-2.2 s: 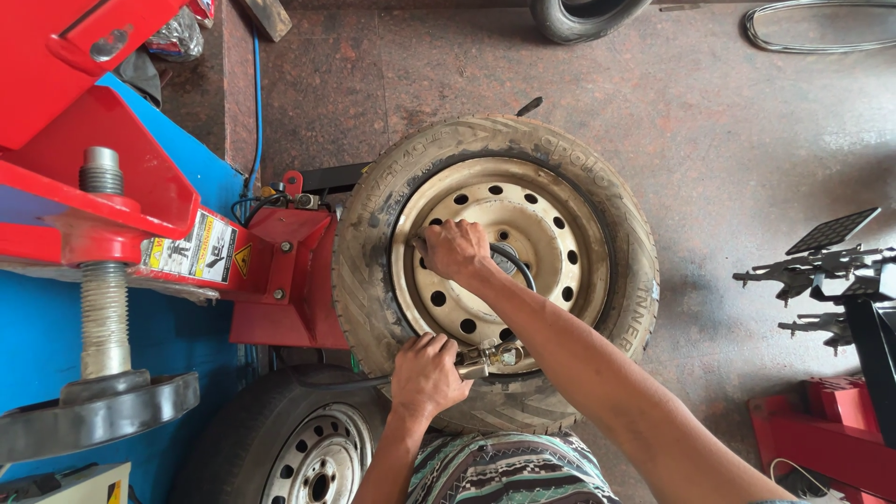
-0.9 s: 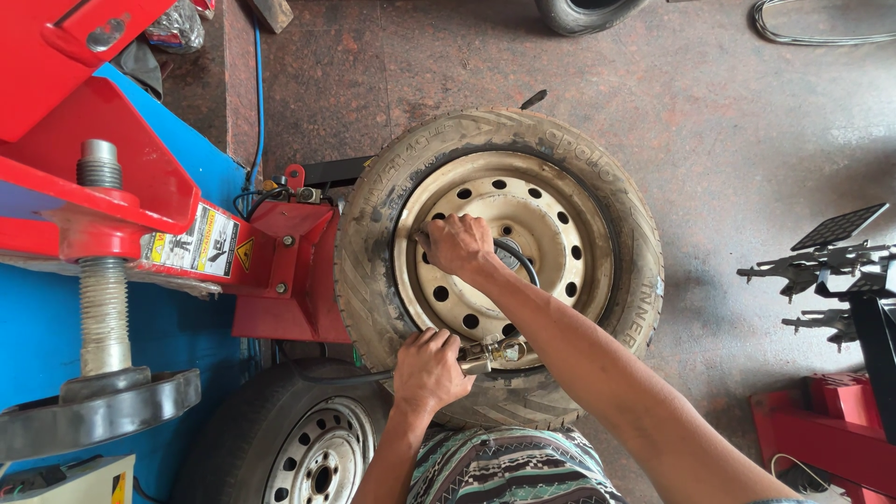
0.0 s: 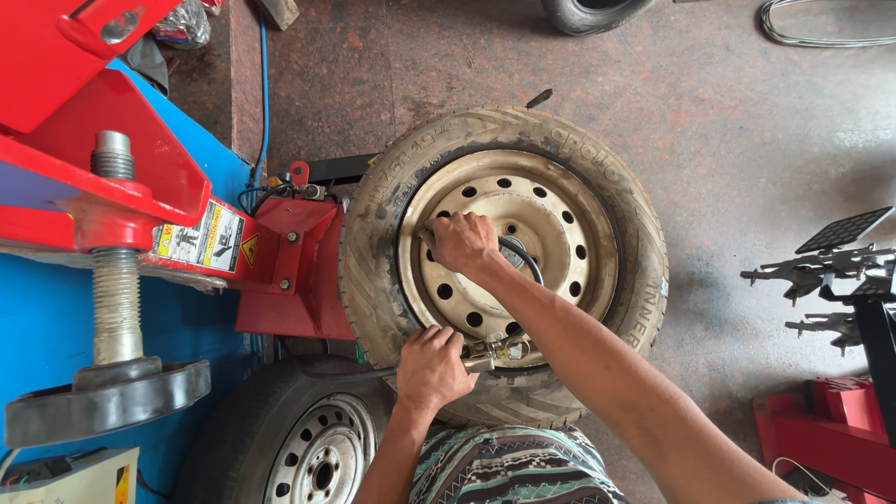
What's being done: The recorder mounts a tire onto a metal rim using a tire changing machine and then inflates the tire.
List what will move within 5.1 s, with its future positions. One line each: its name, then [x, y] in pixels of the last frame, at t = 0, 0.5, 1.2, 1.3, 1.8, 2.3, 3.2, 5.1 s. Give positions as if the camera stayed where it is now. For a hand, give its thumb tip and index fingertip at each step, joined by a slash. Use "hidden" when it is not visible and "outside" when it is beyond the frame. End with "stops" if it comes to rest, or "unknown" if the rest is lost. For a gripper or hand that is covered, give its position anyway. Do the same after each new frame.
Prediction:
right hand: [422, 234]/[435, 237] [419, 234]/[436, 239] [420, 232]/[436, 236] [420, 232]/[436, 235] [419, 232]/[433, 234] [424, 242]/[440, 242] [423, 239]/[435, 240] [561, 169]/[537, 171]

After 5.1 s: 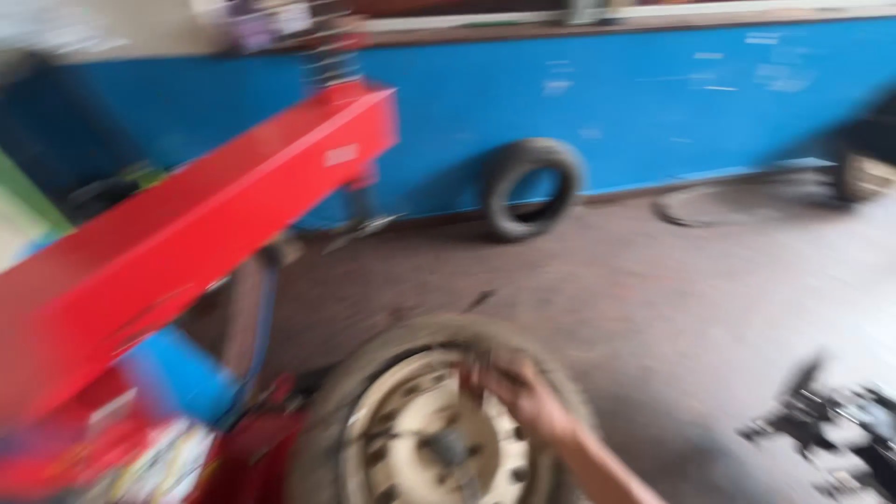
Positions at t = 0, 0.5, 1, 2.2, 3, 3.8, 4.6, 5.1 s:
red-handled valve core tool: hidden hidden [690, 382] [663, 105] [651, 54] [673, 2] [670, 14] [665, 26]

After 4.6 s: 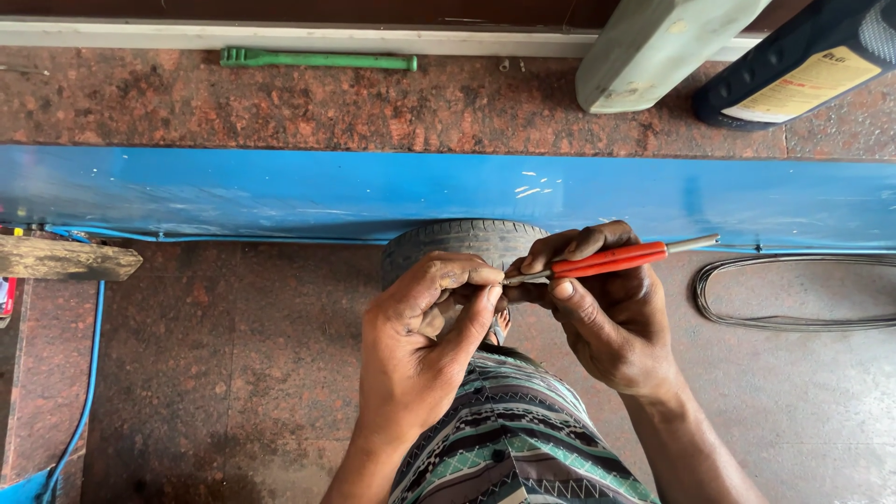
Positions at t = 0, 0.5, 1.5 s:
red-handled valve core tool: [609, 260] [593, 262] [242, 478]
small metal valve core: [501, 281] [490, 293] outside
left hand: [494, 295]/[499, 280] [485, 303]/[472, 295] outside
right hand: [564, 285]/[570, 252] [520, 297]/[540, 264] outside

